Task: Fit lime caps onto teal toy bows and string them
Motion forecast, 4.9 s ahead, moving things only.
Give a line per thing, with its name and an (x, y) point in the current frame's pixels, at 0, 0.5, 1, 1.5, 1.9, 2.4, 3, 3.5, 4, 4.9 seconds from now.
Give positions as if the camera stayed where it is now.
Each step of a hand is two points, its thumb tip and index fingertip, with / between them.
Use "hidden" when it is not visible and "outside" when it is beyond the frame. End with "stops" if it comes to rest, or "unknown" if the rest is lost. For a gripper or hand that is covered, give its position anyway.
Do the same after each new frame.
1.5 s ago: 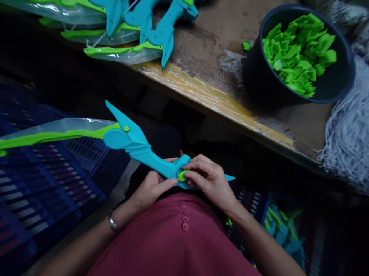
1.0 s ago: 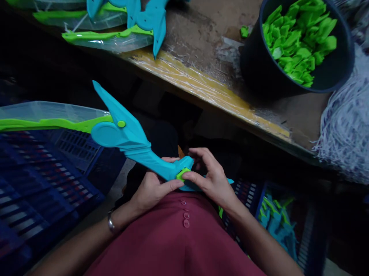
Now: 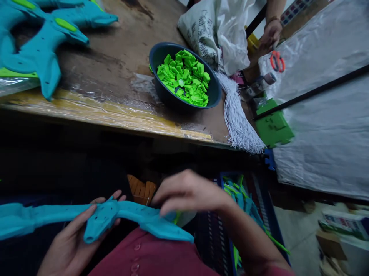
teal toy bow with lime limbs: (107, 213) (116, 207) (122, 207) (111, 202) (116, 204) (125, 200) (120, 209) (116, 202) (118, 204) (119, 209)
lime plastic cap: hidden hidden hidden hidden hidden (126, 179) (132, 215) (124, 211) (131, 217) (125, 217)
left hand: (103, 210)/(103, 199) (102, 200)/(111, 190) (111, 197)/(120, 187) (102, 193)/(112, 182) (106, 197)/(117, 180) (120, 194)/(126, 177) (123, 206)/(126, 182) (125, 202)/(125, 185) (128, 205)/(126, 183) (129, 225)/(126, 184)
right hand: (154, 213)/(152, 206) (211, 109)/(209, 112) (182, 72)/(195, 76) (193, 91)/(200, 90) (189, 79)/(188, 74) (133, 177)/(133, 176) (134, 206)/(123, 210) (132, 208)/(115, 205) (127, 226)/(123, 216) (121, 239)/(127, 223)

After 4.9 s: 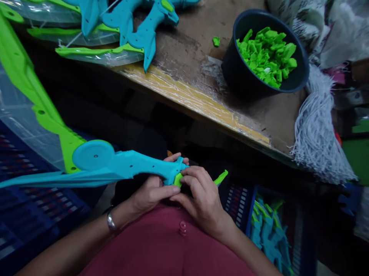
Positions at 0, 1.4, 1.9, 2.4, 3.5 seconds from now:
teal toy bow with lime limbs: (174, 172) (170, 176) (180, 167) (168, 171) (178, 181)
lime plastic cap: (178, 180) (167, 183) (167, 180) (167, 178) (179, 187)
left hand: (180, 187)/(180, 155) (173, 187)/(170, 183) (176, 166)/(173, 152) (168, 163)/(169, 156) (180, 173)/(184, 170)
right hand: (173, 194)/(180, 185) (167, 185)/(175, 173) (176, 176)/(183, 165) (257, 146)/(256, 142) (299, 139)/(291, 145)

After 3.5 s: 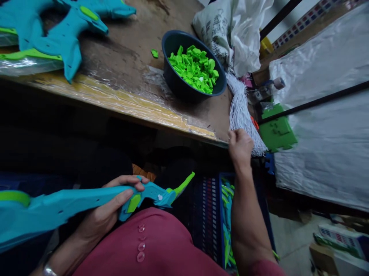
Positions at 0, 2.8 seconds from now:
teal toy bow with lime limbs: (131, 196) (111, 193)
lime plastic cap: (133, 203) (110, 201)
left hand: (133, 187)/(138, 183) (102, 183)/(97, 191)
right hand: (229, 130)/(227, 135) (192, 171)/(189, 172)

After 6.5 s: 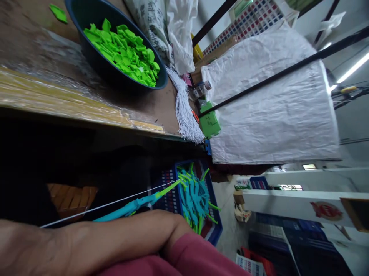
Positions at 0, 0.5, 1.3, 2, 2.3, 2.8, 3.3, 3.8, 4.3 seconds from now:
teal toy bow with lime limbs: hidden (72, 232) (45, 244) (76, 229) (76, 228) (76, 228) (76, 227) (77, 226) (82, 222)
white bow string: hidden (99, 203) (84, 203) (94, 202) (95, 201) (104, 197) (111, 194) (96, 200) (96, 197)

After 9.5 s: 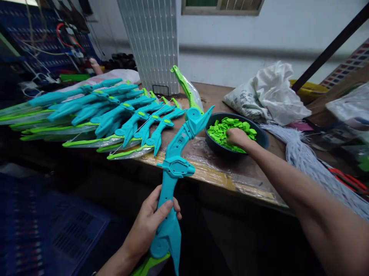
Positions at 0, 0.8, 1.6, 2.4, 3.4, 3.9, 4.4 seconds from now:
teal toy bow with lime limbs: (175, 167) (201, 267) (209, 240) (181, 230) (159, 194) (151, 179) (156, 198)
lime plastic cap: hidden outside (221, 257) (189, 238) hidden hidden hidden
left hand: (174, 197)/(175, 198) outside/(190, 261) (214, 247)/(207, 250) (187, 238)/(184, 237) unknown
right hand: (221, 134)/(224, 132) outside (229, 271)/(230, 270) (186, 246)/(185, 224) (239, 140)/(235, 140) (231, 139)/(234, 135) (230, 140)/(233, 139)

